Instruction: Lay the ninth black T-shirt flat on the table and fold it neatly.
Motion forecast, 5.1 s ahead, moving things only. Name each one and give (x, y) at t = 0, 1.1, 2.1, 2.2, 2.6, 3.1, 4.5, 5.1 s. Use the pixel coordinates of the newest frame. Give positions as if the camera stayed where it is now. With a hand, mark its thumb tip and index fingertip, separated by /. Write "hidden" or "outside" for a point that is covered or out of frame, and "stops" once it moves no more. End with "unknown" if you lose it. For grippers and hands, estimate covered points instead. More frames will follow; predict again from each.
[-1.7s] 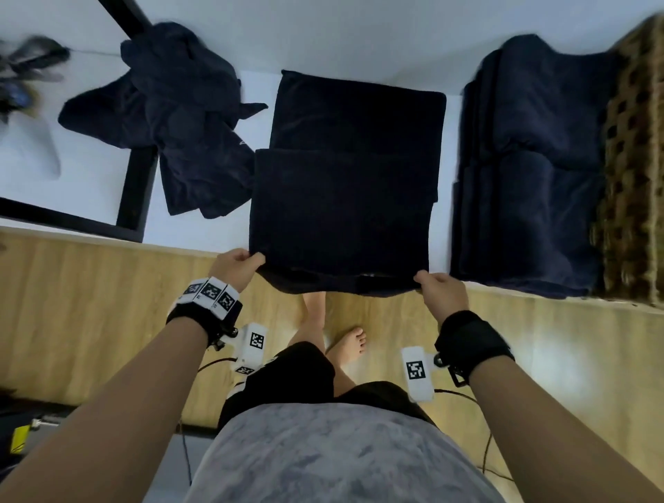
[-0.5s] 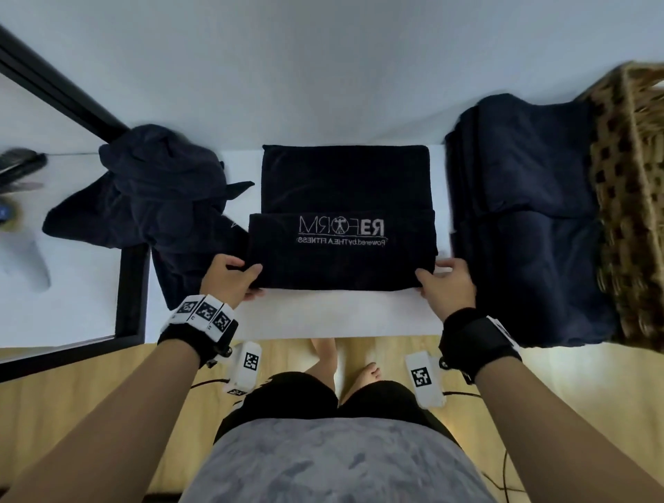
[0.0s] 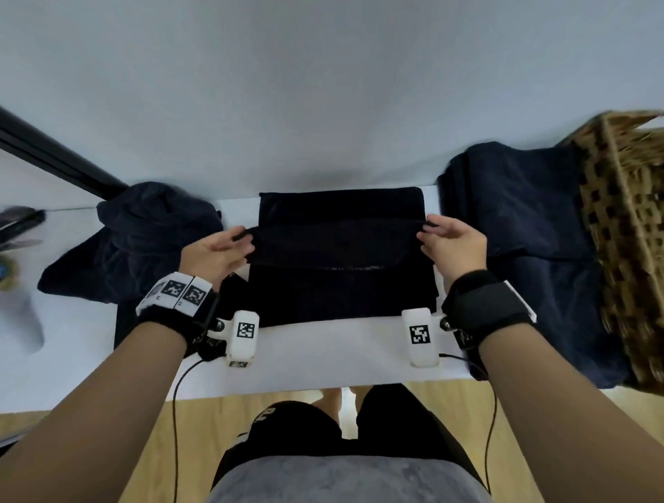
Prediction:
black cloth with white logo: (340, 257) (336, 253) (352, 184) (358, 201) (350, 261) (348, 220) (328, 272) (333, 271)
left hand: (248, 245)/(244, 229) (270, 197)/(266, 195) outside unknown
right hand: (423, 236)/(425, 220) (422, 198)/(414, 195) outside outside (611, 95)/(591, 84) (560, 180)/(558, 170) (426, 234)/(419, 232) (353, 286)/(376, 244)

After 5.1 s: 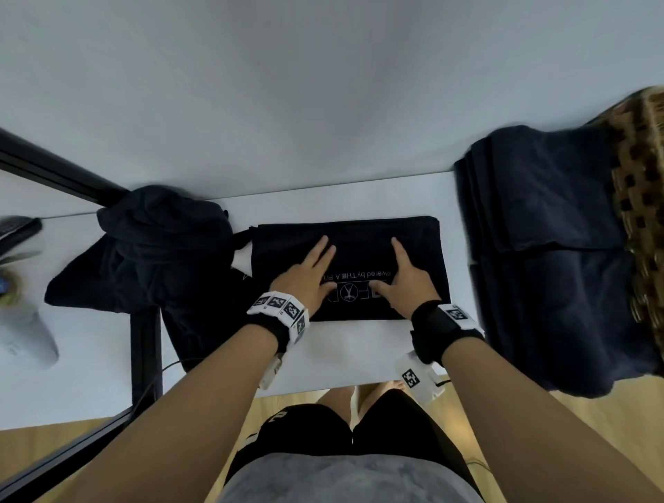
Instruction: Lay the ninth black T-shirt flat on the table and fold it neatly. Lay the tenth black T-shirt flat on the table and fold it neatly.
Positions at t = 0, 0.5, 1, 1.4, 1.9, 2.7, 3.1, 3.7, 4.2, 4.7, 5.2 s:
black cloth with white logo: (349, 268) (353, 272) (358, 293) (341, 303) (351, 308) (507, 204) (545, 174) (553, 177) (564, 181) stops
black cloth with white logo: (150, 249) (150, 249) (150, 249) (150, 249) (150, 249) (150, 249) (150, 249) (150, 249) (150, 249) (169, 238) (177, 230)
left hand: (333, 281)/(332, 243) (281, 272)/(252, 262) (306, 291)/(296, 274) (356, 311)/(353, 308) (325, 312)/(306, 311) (510, 192)/(478, 191) (555, 177)/(522, 147) (513, 163)/(497, 133) (233, 338)/(215, 323) (210, 307)/(199, 300) (148, 258)/(156, 267)
right hand: (370, 282)/(392, 237) (390, 293)/(423, 244) (374, 314)/(401, 263) (359, 290)/(356, 306) (392, 309)/(402, 297) (587, 193)/(620, 158) (638, 176)/(640, 143) (607, 175)/(614, 135) (340, 299)/(337, 283) (317, 328)/(311, 318) (322, 344)/(313, 337)

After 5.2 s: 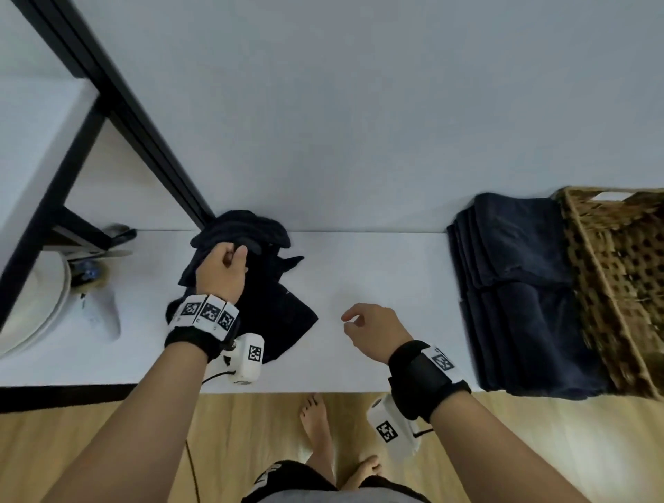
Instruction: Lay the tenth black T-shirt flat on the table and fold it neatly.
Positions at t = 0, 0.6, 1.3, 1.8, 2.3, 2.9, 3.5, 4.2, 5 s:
black cloth with white logo: (230, 254) (357, 183) (538, 210) (500, 277) (401, 364) (368, 385) (369, 376) (358, 330) (351, 330)
right hand: (348, 322)/(341, 320) (429, 61)/(422, 43) unknown

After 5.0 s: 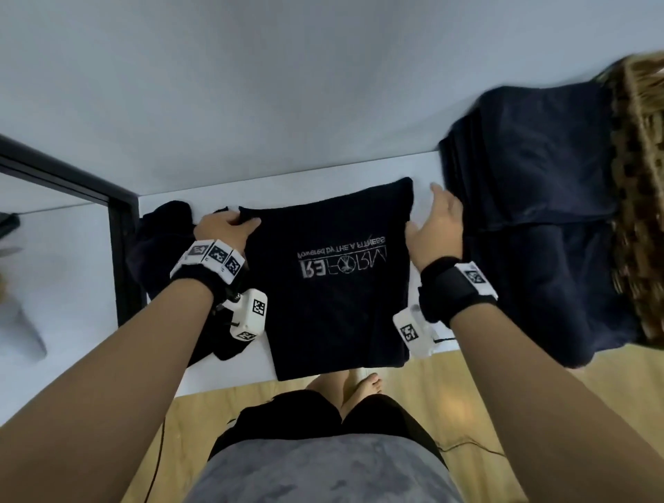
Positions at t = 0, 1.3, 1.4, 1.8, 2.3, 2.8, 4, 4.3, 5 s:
black cloth with white logo: (332, 280) (340, 279) (340, 280) (336, 261) (341, 261) (340, 263) (349, 276) (347, 273) (350, 285)
left hand: (258, 215)/(244, 234) (305, 307)/(299, 245) (300, 310)/(295, 248) (292, 270)/(287, 208) (301, 278)/(296, 273) (288, 366)/(279, 394) (264, 364)/(259, 376) (268, 370)/(260, 367) (220, 264)/(216, 257)
right hand: (413, 223)/(429, 190) (379, 305)/(391, 256) (377, 305)/(390, 249) (370, 268)/(382, 210) (399, 339)/(419, 344) (381, 345)/(398, 349) (453, 359)/(447, 351) (453, 353)/(454, 338) (464, 234)/(448, 221)

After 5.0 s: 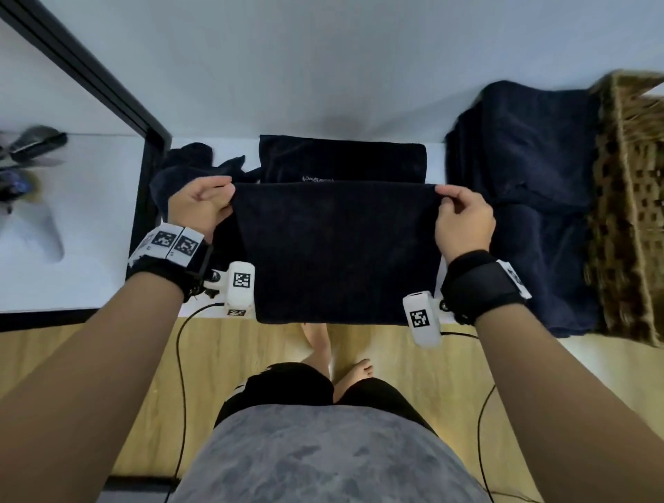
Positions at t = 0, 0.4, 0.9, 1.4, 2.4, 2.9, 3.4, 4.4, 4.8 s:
black cloth with white logo: (342, 233) (340, 230) (341, 229) (343, 237) (340, 201) (336, 193) (338, 194) (340, 120) (285, 176)
left hand: (232, 188)/(231, 180) (250, 230)/(250, 221) (251, 307)/(253, 305) (283, 338)/(277, 342) (245, 198)/(243, 197) (269, 136)/(263, 142) (282, 138)/(271, 139) outside unknown
right hand: (450, 200)/(438, 187) (419, 241)/(419, 223) (411, 326)/(413, 329) (409, 329)/(412, 333) (422, 225)/(427, 198) (425, 149)/(421, 164) (411, 152)/(416, 150) outside outside

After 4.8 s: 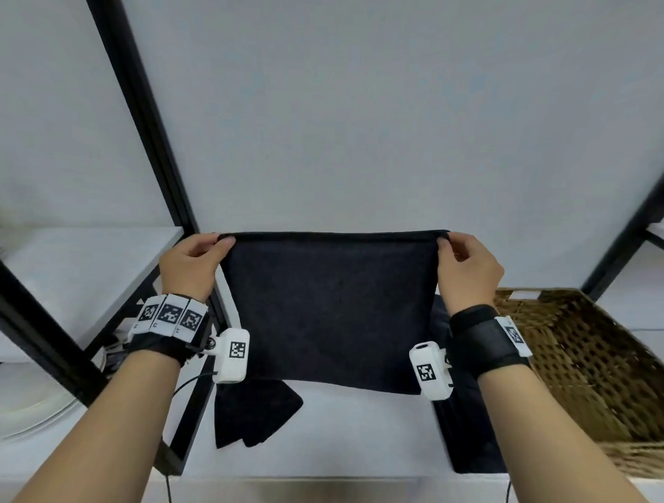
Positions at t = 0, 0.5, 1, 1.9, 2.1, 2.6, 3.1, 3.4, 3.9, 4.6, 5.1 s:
black cloth with white logo: (332, 306) (336, 298) (347, 316) (348, 381) (349, 377) (347, 385) (348, 396) (336, 396) (348, 389) (351, 405) (385, 364)
left hand: (230, 237)/(223, 235) (252, 254)/(251, 250) (270, 315)/(270, 309) (286, 361)/(288, 361) (290, 349)/(290, 349) (294, 380)/(281, 382) (299, 402)/(291, 395) (295, 384)/(293, 372) (339, 393)/(343, 389) (333, 399)/(320, 399) (367, 356)/(362, 354)
right hand: (445, 239)/(439, 235) (424, 251)/(422, 246) (427, 310)/(424, 305) (418, 376)/(415, 374) (415, 362)/(412, 362) (397, 403)/(401, 389) (398, 419)/(409, 389) (371, 426)/(378, 396) (353, 390)/(357, 396) (363, 401)/(383, 405) (400, 358)/(413, 358)

